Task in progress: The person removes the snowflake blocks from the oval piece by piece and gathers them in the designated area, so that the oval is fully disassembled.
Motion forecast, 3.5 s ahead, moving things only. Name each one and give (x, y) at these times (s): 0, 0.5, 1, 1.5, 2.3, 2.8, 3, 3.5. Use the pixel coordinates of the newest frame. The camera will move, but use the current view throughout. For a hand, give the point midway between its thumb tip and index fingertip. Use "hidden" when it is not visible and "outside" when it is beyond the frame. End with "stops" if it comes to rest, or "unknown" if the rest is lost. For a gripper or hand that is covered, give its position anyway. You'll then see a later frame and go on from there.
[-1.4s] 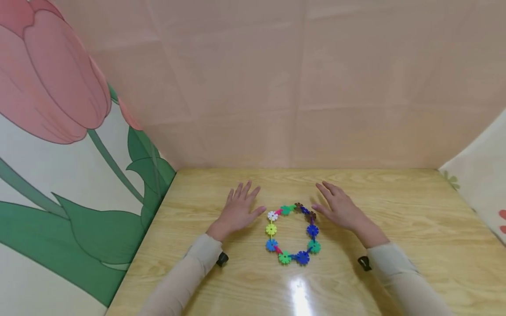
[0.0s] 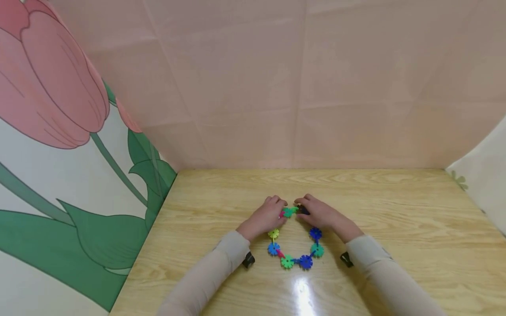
multicolored snowflake block chain: (287, 262) (287, 263) (283, 268) (284, 264) (289, 263) (292, 265) (293, 266) (296, 268)
left hand: (296, 212) (296, 212) (293, 213) (294, 216) (301, 221) (300, 223) (299, 223) (296, 214)
right hand: (305, 209) (306, 210) (305, 210) (307, 213) (302, 219) (301, 221) (301, 220) (301, 214)

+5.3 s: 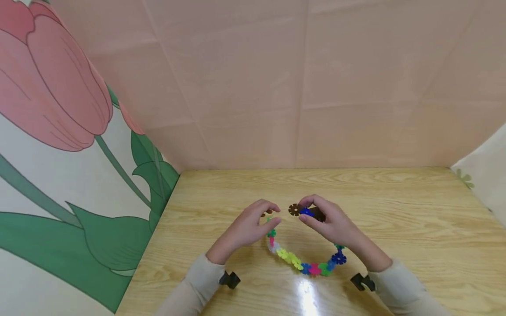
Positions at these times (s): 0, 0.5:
left hand: (291, 215) (305, 214)

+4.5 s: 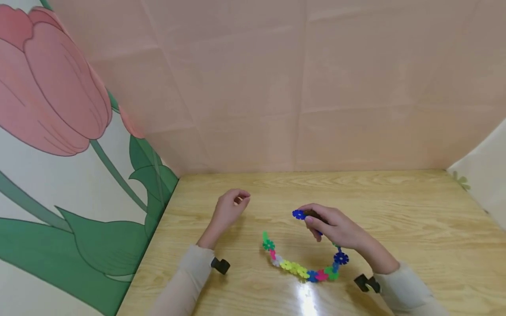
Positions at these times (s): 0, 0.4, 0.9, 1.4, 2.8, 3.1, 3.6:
multicolored snowflake block chain: (319, 275) (317, 272) (317, 272) (317, 273) (316, 270) (315, 268) (321, 258)
blue snowflake block: (299, 214) (297, 215) (295, 217) (293, 219) (225, 203) (218, 204) (216, 203)
left hand: (259, 198) (294, 211) (306, 219) (308, 220) (238, 203) (229, 203) (228, 203)

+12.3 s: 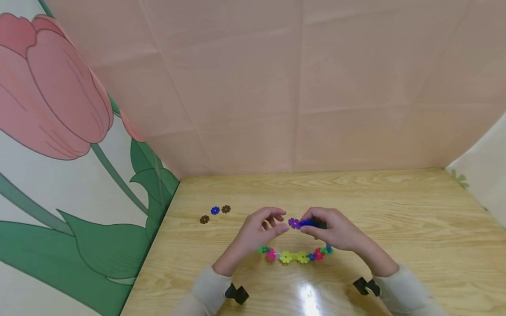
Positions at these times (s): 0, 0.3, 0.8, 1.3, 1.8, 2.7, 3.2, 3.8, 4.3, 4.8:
purple snowflake block: (294, 223) (294, 221) (293, 220) (275, 214) (250, 217) (223, 223) stops
left hand: (296, 220) (308, 223) (309, 221) (289, 215) (263, 216) (236, 222) (234, 220) (255, 213) (283, 210) (300, 213)
right hand: (312, 229) (312, 228) (314, 227) (316, 220) stops

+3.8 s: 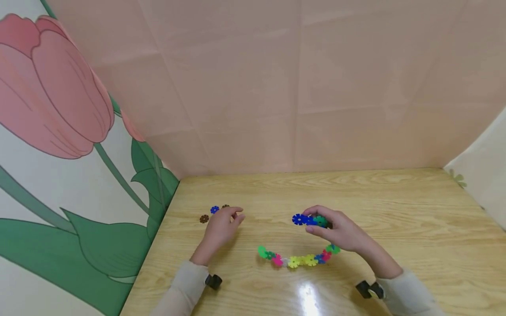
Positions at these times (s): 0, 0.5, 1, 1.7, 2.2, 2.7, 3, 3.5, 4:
blue snowflake block: (298, 219) (297, 219) (295, 220) (295, 220) (293, 220) (288, 218) (281, 215) (244, 219) (217, 225)
left hand: (253, 213) (280, 210) (297, 213) (308, 219) (309, 222) (303, 220) (292, 216) (254, 217) (226, 222)

